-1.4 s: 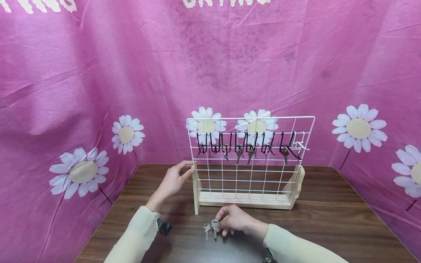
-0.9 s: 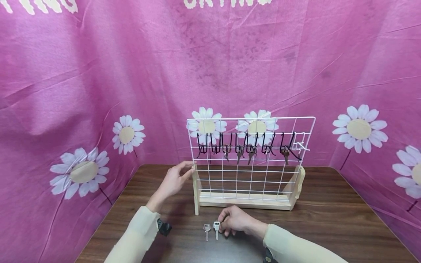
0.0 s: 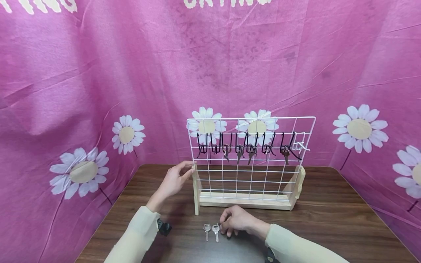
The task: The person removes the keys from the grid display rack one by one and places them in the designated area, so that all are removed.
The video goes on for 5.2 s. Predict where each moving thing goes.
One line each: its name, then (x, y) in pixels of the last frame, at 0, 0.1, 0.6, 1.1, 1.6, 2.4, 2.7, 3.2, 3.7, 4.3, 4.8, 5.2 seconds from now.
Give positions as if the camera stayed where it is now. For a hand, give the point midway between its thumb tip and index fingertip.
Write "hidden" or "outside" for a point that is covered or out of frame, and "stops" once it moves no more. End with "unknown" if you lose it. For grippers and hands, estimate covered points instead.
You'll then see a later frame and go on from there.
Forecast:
right hand: (226, 229) (226, 229) (227, 223) (226, 217) (227, 208) (229, 189) (230, 182) (232, 170) (233, 164) (231, 164) (231, 161) (231, 159)

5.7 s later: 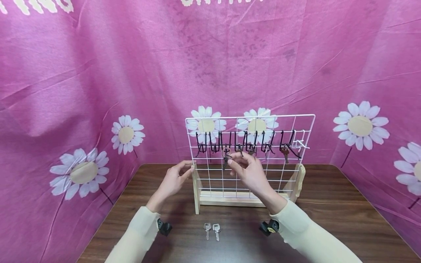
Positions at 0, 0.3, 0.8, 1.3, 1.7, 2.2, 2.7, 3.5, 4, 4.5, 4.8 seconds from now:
silver key with ring: (226, 159) (226, 162) (226, 167) (226, 169) (225, 171) (224, 179) (225, 184) (224, 196) (224, 202) (225, 209) (224, 215)
right hand: (232, 161) (233, 163) (234, 168) (234, 170) (234, 172) (231, 178) (231, 184) (231, 196) (231, 202) (231, 208) (230, 214)

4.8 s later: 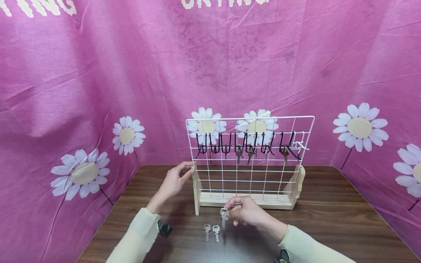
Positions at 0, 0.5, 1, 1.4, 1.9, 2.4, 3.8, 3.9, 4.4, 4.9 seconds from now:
silver key with ring: (224, 216) (224, 221) (224, 227) (225, 228) (225, 229) stops
right hand: (230, 215) (230, 222) (229, 228) (230, 229) (232, 230) (232, 229) (238, 209) (238, 208) (240, 201) (242, 191)

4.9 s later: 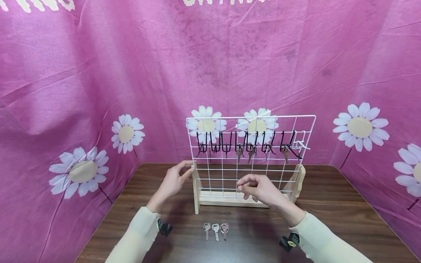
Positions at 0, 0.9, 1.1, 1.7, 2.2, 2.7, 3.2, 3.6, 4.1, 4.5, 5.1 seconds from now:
silver key with ring: (239, 153) (239, 153) (239, 153) (239, 153) (239, 153) (236, 154) (236, 155) (238, 155) (240, 158) (240, 159) (241, 163)
right hand: (243, 190) (245, 170) (245, 166) (246, 160) (247, 159) (244, 159) (244, 158) (244, 159) (246, 160) (247, 161) (249, 166)

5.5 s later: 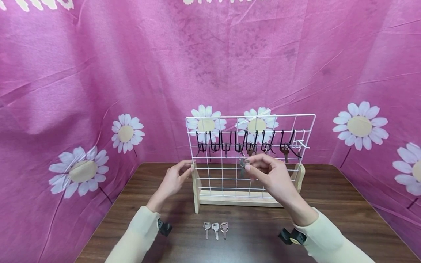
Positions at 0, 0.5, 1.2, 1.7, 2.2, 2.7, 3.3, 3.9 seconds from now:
silver key with ring: (242, 165) (242, 169) (239, 179) (238, 186) (237, 193) (237, 198) (235, 207) (234, 216)
right hand: (251, 166) (250, 169) (247, 179) (245, 187) (245, 192) (245, 197) (242, 207) (241, 217)

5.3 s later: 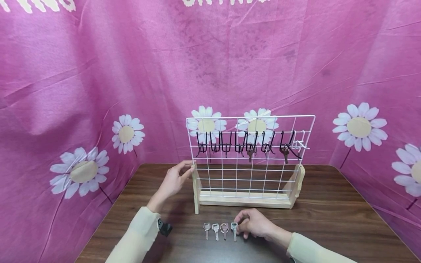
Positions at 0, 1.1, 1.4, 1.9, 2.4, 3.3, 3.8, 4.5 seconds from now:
right hand: (240, 230) (242, 229) (244, 226) (244, 217) (246, 207) (251, 187) (254, 176) (256, 161)

